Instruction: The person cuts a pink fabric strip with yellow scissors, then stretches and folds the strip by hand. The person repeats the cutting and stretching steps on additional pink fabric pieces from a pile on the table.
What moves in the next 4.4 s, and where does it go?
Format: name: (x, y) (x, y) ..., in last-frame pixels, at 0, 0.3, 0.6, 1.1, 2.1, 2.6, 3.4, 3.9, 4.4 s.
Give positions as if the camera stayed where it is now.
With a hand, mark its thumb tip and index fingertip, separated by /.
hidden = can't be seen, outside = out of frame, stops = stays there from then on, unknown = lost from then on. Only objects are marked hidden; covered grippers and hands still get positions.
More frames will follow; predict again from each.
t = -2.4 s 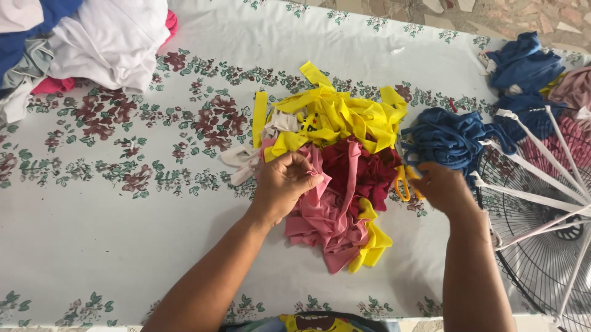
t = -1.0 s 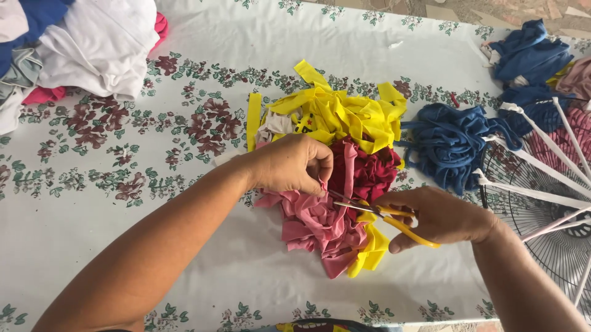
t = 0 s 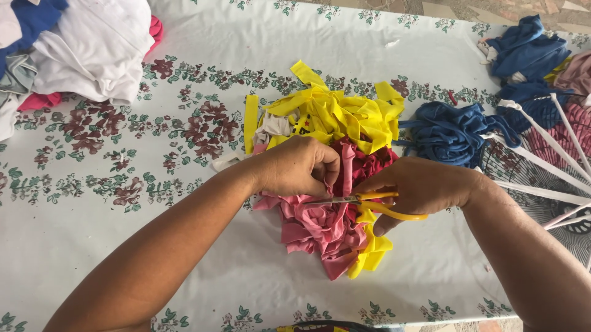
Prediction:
yellow-handled scissors: (366, 201) (364, 201) (365, 200) (364, 199) (402, 168) stops
pink fabric strip: (329, 192) (327, 191) (327, 189) (326, 189) (313, 186) (315, 187) (316, 194) stops
left hand: (325, 200)/(324, 190) (321, 198)/(323, 190) (320, 197)/(322, 190) (322, 196)/(322, 188) (317, 190)/(307, 182) (318, 191)/(303, 184) (321, 200)/(311, 192) (314, 188)/(302, 185) (319, 196)/(308, 198)
right hand: (383, 236)/(359, 208) (383, 234)/(360, 208) (382, 232)/(363, 212) (378, 228)/(355, 195) (322, 195)/(321, 185) (329, 187)/(325, 185) (324, 192)/(320, 192) (327, 190)/(325, 188) (326, 198)/(324, 193)

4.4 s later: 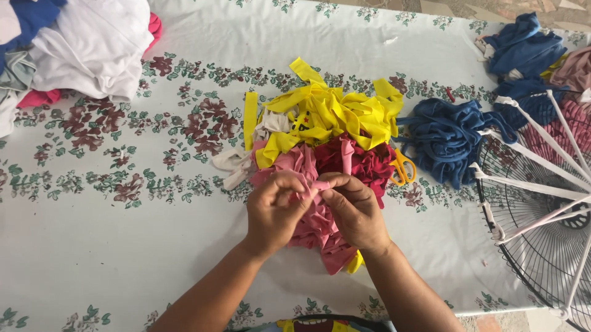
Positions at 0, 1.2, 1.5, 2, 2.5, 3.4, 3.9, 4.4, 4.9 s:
pink fabric strip: (317, 187) (317, 191) (322, 183) (310, 189) (314, 187) (314, 197) (311, 205) (311, 200) (315, 200)
left hand: (318, 191)/(307, 193) (316, 193)/(314, 199) (310, 176)/(309, 177) (308, 181)/(309, 181) (310, 188)/(313, 187) (310, 197)/(314, 194) (303, 204)/(309, 205) (305, 193)/(307, 196) (312, 197)/(314, 197)
right hand: (325, 193)/(323, 189) (327, 183)/(323, 182) (335, 179)/(335, 177) (315, 197)/(316, 196) (314, 195)/(315, 185) (321, 200)/(319, 196) (316, 210)/(307, 208) (318, 215)/(312, 214) (318, 205)/(315, 201)

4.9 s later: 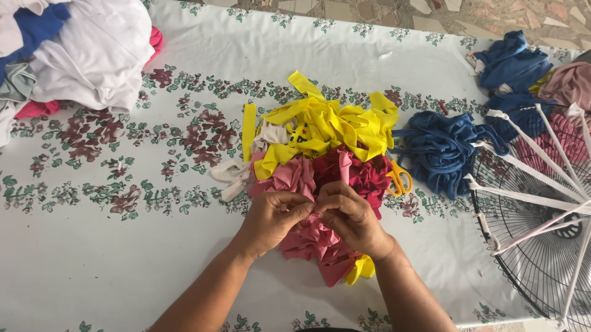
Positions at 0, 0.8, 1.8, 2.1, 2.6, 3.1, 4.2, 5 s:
pink fabric strip: (314, 209) (310, 203) (313, 201) (310, 204) (314, 202) (314, 205) (312, 192) (311, 205)
left hand: (311, 207)/(313, 206) (303, 199)/(306, 189) (308, 210)/(311, 204) (310, 211)/(310, 193) (311, 210)/(314, 196) (311, 201)/(316, 199) (285, 184)/(290, 184) (305, 197)/(312, 197)
right hand: (318, 214)/(314, 211) (323, 212)/(318, 207) (325, 202)/(317, 192) (316, 211)/(313, 206) (315, 207)/(315, 202) (318, 203)/(315, 203) (338, 205)/(332, 199) (310, 210)/(302, 206)

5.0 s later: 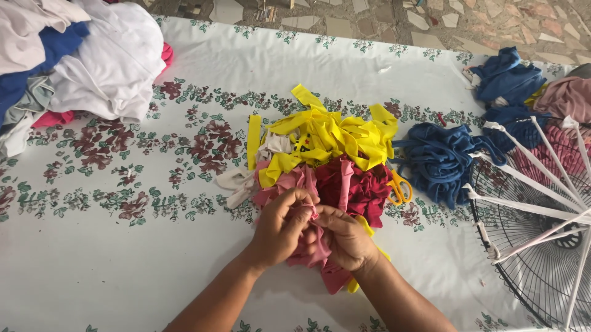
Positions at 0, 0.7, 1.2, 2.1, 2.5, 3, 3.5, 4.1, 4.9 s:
pink fabric strip: (314, 213) (319, 211) (321, 215) (315, 212) (307, 197) (298, 182) (319, 220) (308, 172) (313, 199)
left hand: (308, 205)/(315, 205) (322, 214)/(319, 219) (320, 217)/(322, 220) (311, 212)/(312, 214) (276, 176)/(280, 183) (182, 153)/(181, 158) (321, 221)/(320, 226) (223, 163)/(226, 164) (316, 199)/(318, 199)
right hand: (313, 218)/(305, 214) (324, 212)/(324, 210) (326, 216)/(325, 212) (317, 221)/(311, 218) (338, 204)/(334, 218) (387, 187)/(390, 206) (318, 205)/(318, 219) (404, 176)/(398, 196) (317, 207)/(322, 225)

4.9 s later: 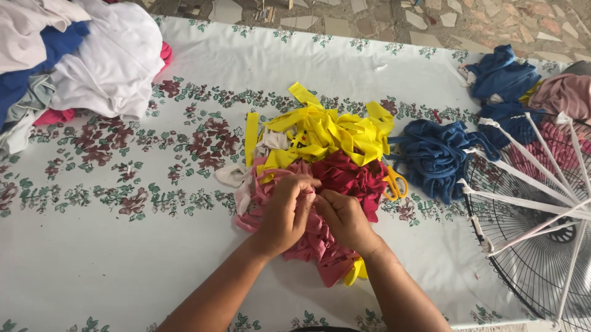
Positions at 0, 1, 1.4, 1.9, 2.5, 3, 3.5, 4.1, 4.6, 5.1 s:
pink fabric strip: (311, 193) (330, 187) (329, 197) (315, 197) (313, 197) (314, 197) (318, 201) (320, 200) (318, 211) (320, 214)
left hand: (314, 193)/(316, 193) (285, 181)/(286, 175) (313, 193)/(314, 196) (314, 197)/(316, 194) (312, 197)/(314, 196) (311, 200)/(315, 196) (316, 203)/(320, 199) (317, 206)/(322, 191) (315, 210)/(318, 205) (317, 208)/(320, 209)
right hand: (315, 201)/(321, 218) (383, 167)/(374, 188) (360, 177)/(357, 175) (322, 198)/(317, 192) (318, 202)/(316, 194) (320, 201)/(318, 199) (318, 209)/(324, 206) (326, 197)/(323, 196) (318, 212)/(318, 207) (321, 212)/(326, 209)

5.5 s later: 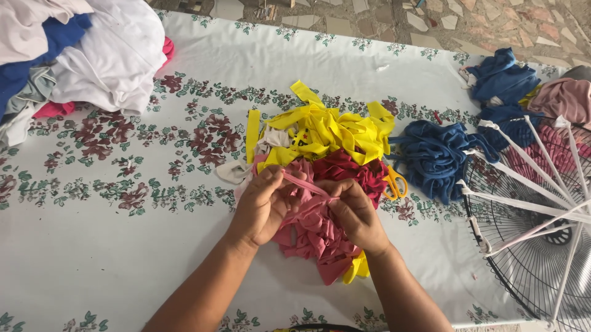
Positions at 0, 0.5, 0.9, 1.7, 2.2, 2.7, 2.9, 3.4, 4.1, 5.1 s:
pink fabric strip: (308, 186) (292, 182) (277, 166) (300, 182) (315, 201) (322, 197) (317, 184) (325, 206) (319, 199) (323, 197)
left hand: (279, 172)/(283, 173) (213, 148)/(218, 150) (153, 139)/(159, 140) (269, 168)/(268, 164) (303, 208)/(315, 188) (301, 202)/(305, 202) (284, 181)/(287, 182) (316, 206)/(325, 201) (312, 198)/(316, 197) (309, 200)/(314, 198)
right hand: (329, 201)/(331, 199) (333, 199)/(329, 195) (355, 186)/(350, 180) (341, 199)/(333, 193) (325, 215)/(318, 205) (346, 206)/(337, 197) (358, 199)/(350, 192) (335, 208)/(326, 207) (325, 205)/(323, 200) (336, 191)/(337, 194)

